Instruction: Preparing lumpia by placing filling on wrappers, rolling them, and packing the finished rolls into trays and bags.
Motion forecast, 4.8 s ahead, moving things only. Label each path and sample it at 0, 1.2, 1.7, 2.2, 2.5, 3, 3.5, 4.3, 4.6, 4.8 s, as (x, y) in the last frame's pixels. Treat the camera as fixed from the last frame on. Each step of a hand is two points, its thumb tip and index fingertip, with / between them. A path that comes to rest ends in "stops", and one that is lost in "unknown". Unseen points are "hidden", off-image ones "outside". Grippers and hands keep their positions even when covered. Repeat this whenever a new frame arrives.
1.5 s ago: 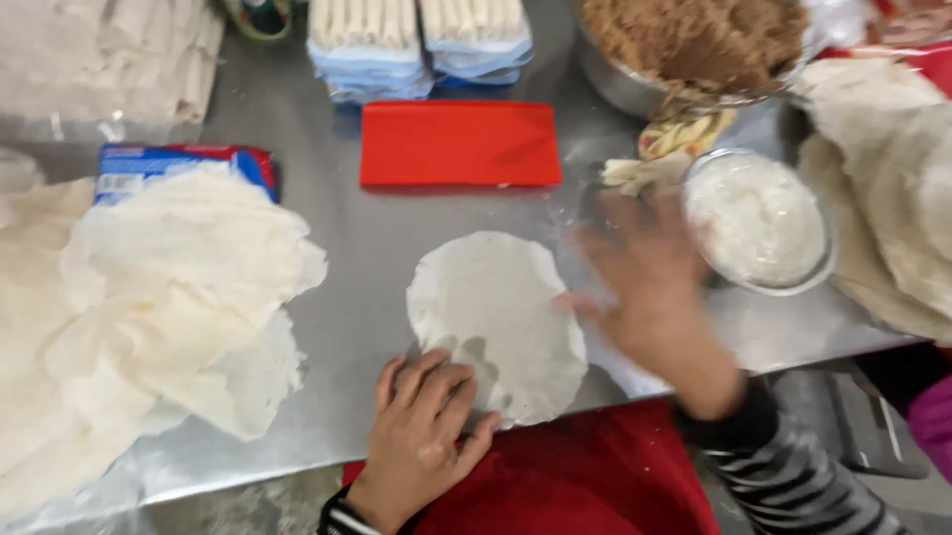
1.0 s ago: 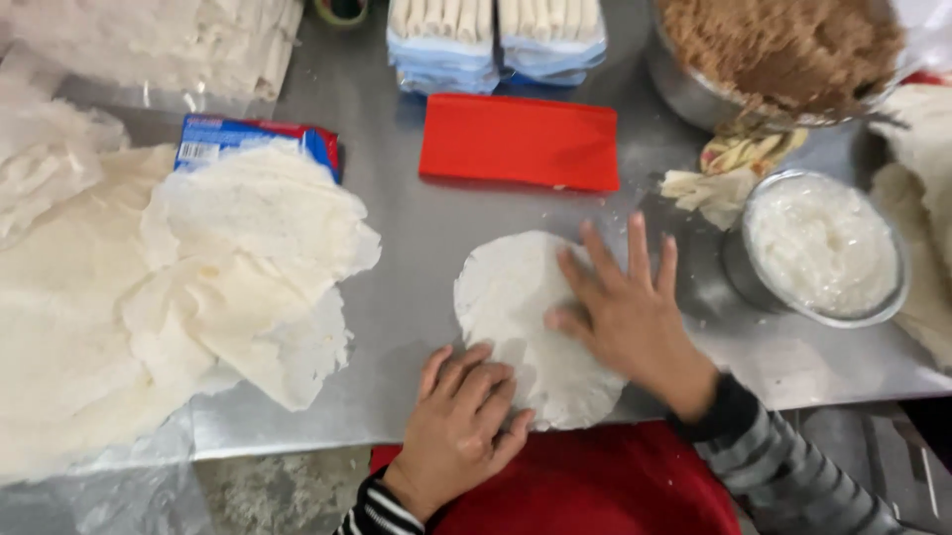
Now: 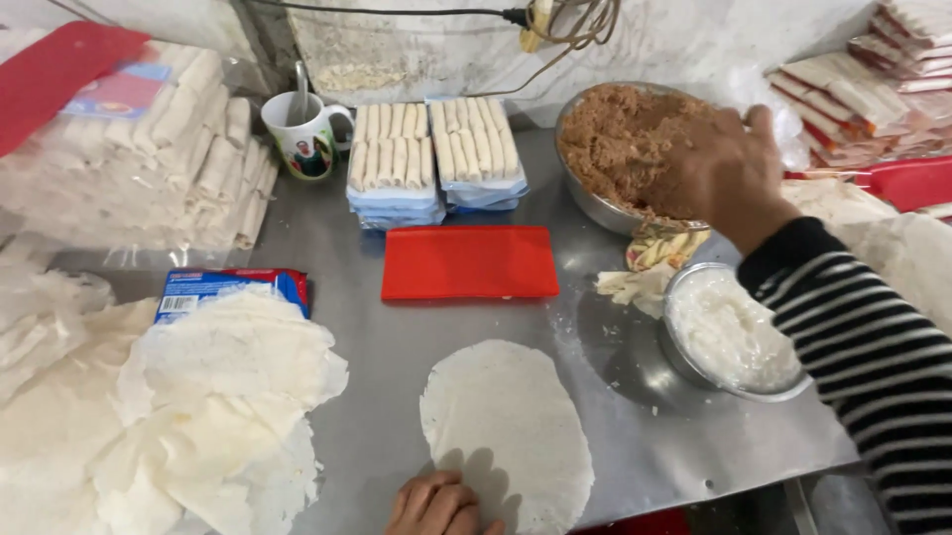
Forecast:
round lumpia wrapper / roll: (506, 434) (496, 428) (504, 430) (506, 414) (501, 423) (491, 375) (494, 393) (482, 446) (491, 441) (500, 440)
metal fork: (654, 190) (539, 454) (639, 360) hidden hidden hidden hidden hidden hidden hidden
left hand: (493, 505)/(476, 520) (528, 509)/(488, 433) outside/(479, 467) outside/(474, 466) (478, 514)/(474, 511) (485, 425)/(479, 396) (458, 458)/(461, 436) (441, 530)/(463, 491) (490, 523)/(487, 483) (496, 525)/(515, 493)
right hand: (704, 155)/(701, 150) (584, 434)/(563, 427) (697, 346)/(669, 347) (691, 264)/(685, 242) outside/(546, 453) (512, 411)/(501, 396) (549, 444)/(542, 433) (537, 513)/(513, 500) (527, 527)/(510, 501) (551, 528)/(535, 473)

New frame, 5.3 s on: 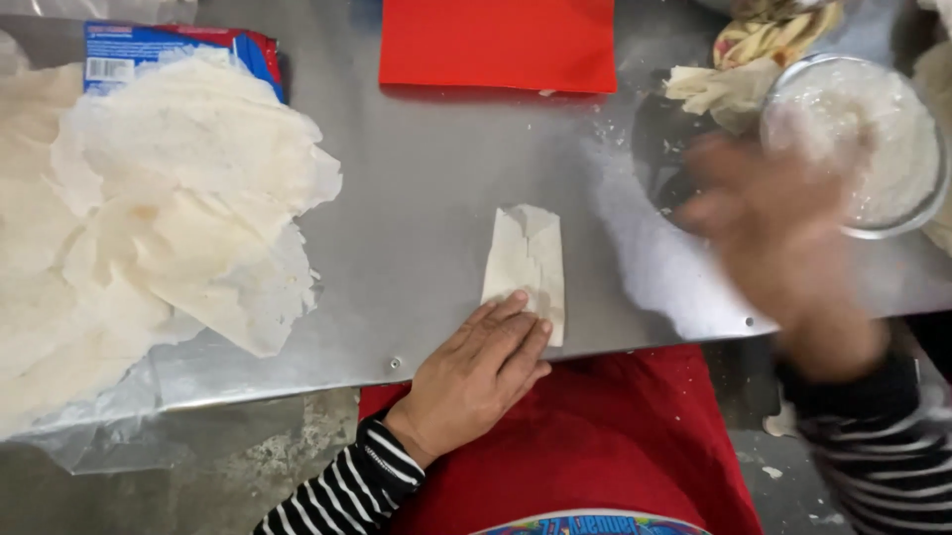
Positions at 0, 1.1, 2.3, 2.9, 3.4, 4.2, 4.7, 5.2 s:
round lumpia wrapper / roll: (525, 270) (520, 266) (526, 239) (532, 199) (482, 174) (423, 61) (423, 42) (423, 42)
round lumpia wrapper / roll: hidden hidden hidden hidden hidden (191, 204) (505, 244) (549, 224)
left hand: (550, 365)/(546, 325) (560, 379)/(535, 294) (507, 220)/(497, 195) (520, 207)/(519, 186) (455, 154)/(463, 156) (259, 246)/(260, 234) (418, 227)/(382, 239) (519, 318)/(542, 292)
right hand: (711, 199)/(706, 167) (569, 284)/(573, 226) (547, 211)/(560, 212) (542, 213)/(548, 189) (505, 191)/(495, 144) (448, 79)/outside (531, 199)/(536, 190) (681, 213)/(647, 206)

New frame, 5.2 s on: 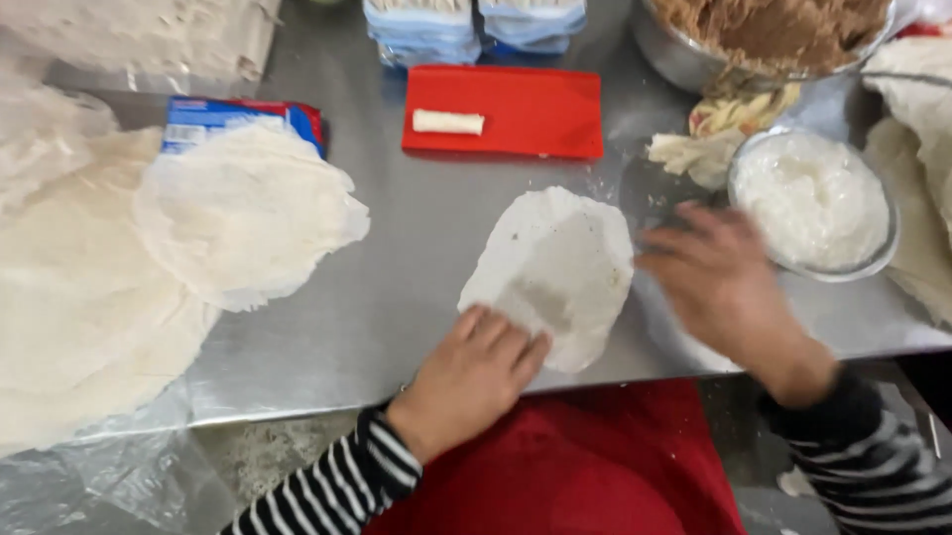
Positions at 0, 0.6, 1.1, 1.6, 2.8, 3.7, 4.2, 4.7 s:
round lumpia wrapper / roll: (550, 276) (547, 284) (540, 283) (550, 290) (549, 279) (555, 258) (557, 254) (553, 247)
metal fork: hidden (858, 76) (858, 76) (809, 70) (581, 297) hidden hidden hidden
left hand: (523, 360)/(545, 337) (528, 364)/(516, 323) (528, 370)/(517, 328) (525, 369)/(514, 330) (553, 347)/(526, 273) (518, 310)/(516, 293) (528, 313)/(523, 295) (492, 285)/(499, 275)
right hand: (668, 269)/(638, 262) (595, 298)/(605, 224) (536, 282)/(530, 226) (870, 76)/(858, 45) (675, 294)/(633, 276) unknown

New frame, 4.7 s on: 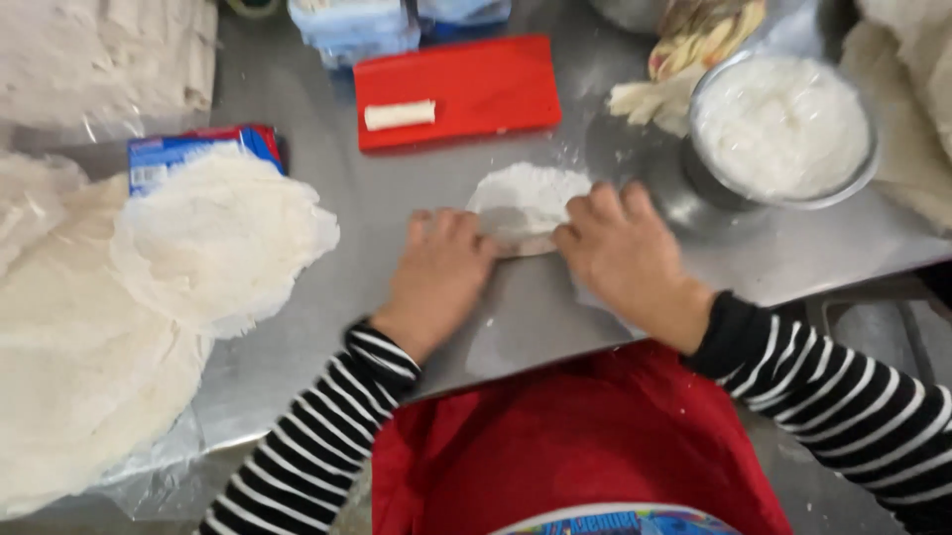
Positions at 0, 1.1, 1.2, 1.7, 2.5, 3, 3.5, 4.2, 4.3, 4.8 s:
round lumpia wrapper / roll: (528, 211) (497, 269) (495, 271) (511, 254) (490, 269) (506, 256) (514, 248) (513, 222) (518, 209) (485, 180)
left hand: (474, 260)/(480, 248) (544, 338)/(539, 312) (543, 337)/(537, 313) (549, 341)/(530, 298) (553, 343)/(539, 305) (571, 368)/(526, 282) (516, 294)/(513, 265) (511, 254)/(512, 227) (516, 239)/(510, 199) (477, 170)/(485, 172)
right hand: (579, 243)/(578, 234) (527, 314)/(494, 258) (516, 299)/(483, 246) (646, 201)/(651, 142) (510, 295)/(479, 233) (550, 317)/(552, 295) (532, 288)/(536, 277) (529, 237)/(536, 229) (534, 205)/(541, 201) (519, 194)/(503, 168)

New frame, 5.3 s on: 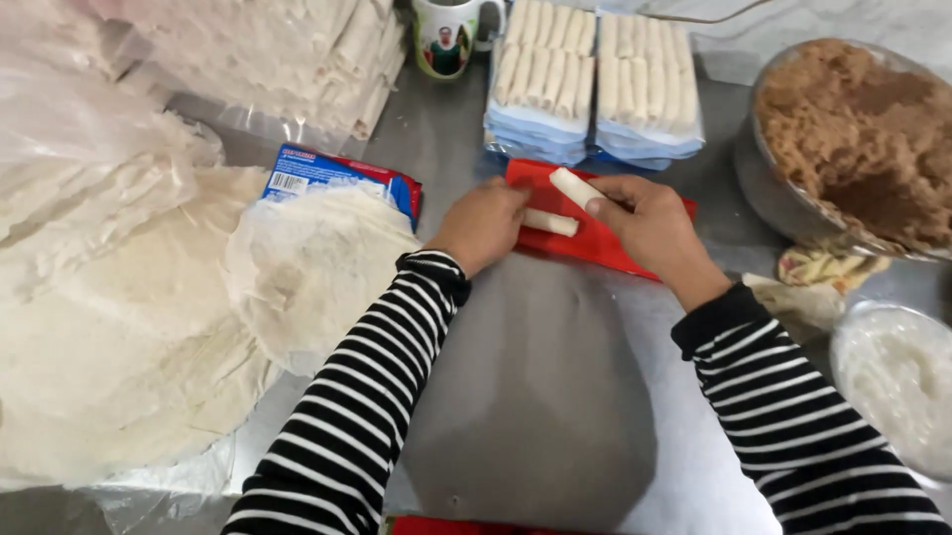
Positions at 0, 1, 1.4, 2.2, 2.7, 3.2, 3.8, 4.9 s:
round lumpia wrapper / roll: (577, 189) (545, 238) stops
metal fork: (907, 254) (907, 254) (907, 254) (907, 254) (927, 250) outside hidden (873, 172)
metal bowl of meat filling: (855, 146) (855, 146) (855, 146) (855, 146) (855, 146) (855, 146) (855, 146) (912, 146)
left hand: (524, 211)/(530, 195) (541, 267)/(539, 227) (548, 269)/(520, 199) (540, 264)/(506, 195) (544, 264)/(506, 197) outside outside (928, 133)/(897, 141)
right hand: (592, 211)/(593, 194) (604, 243)/(591, 224) (732, 309)/(722, 277) (937, 324)/(917, 266) outside outside outside (809, 211)/(807, 232)

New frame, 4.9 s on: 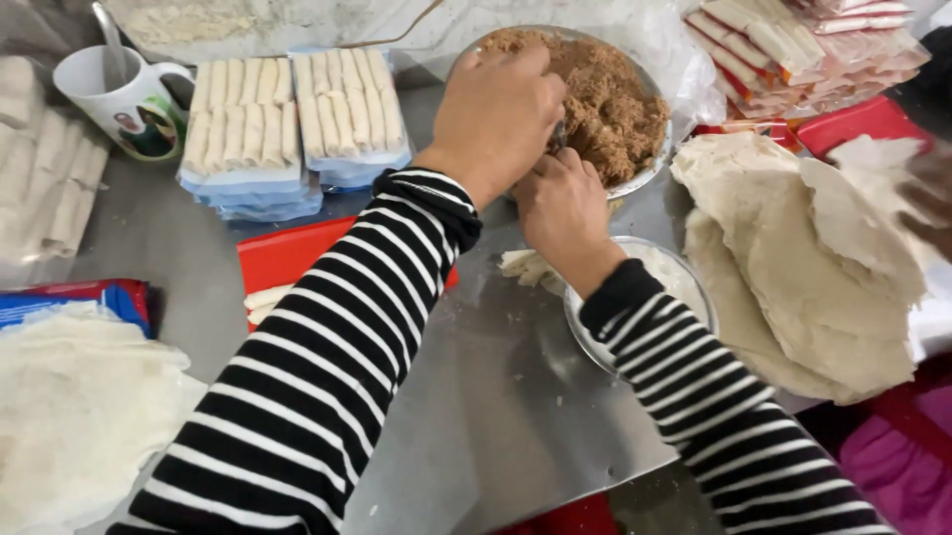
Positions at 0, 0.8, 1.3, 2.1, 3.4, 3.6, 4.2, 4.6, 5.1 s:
metal fork: (556, 141) (509, 183) stops
metal bowl of meat filling: (573, 111) (547, 123) (516, 256) stops
stack of small round wrappers: (82, 416) (82, 416) (82, 416) (31, 395) (332, 462) (314, 477) (347, 461) (349, 491) (344, 440)
left hand: (556, 104)/(541, 115) (447, 185)/(456, 160) (264, 479)/(247, 439) (90, 405)/(83, 391) outside (407, 509)/(373, 444) (364, 475)/(361, 437) (368, 469)/(371, 453) (399, 462)/(391, 409)
right hand: (529, 187)/(535, 206) (609, 205)/(593, 189) unknown

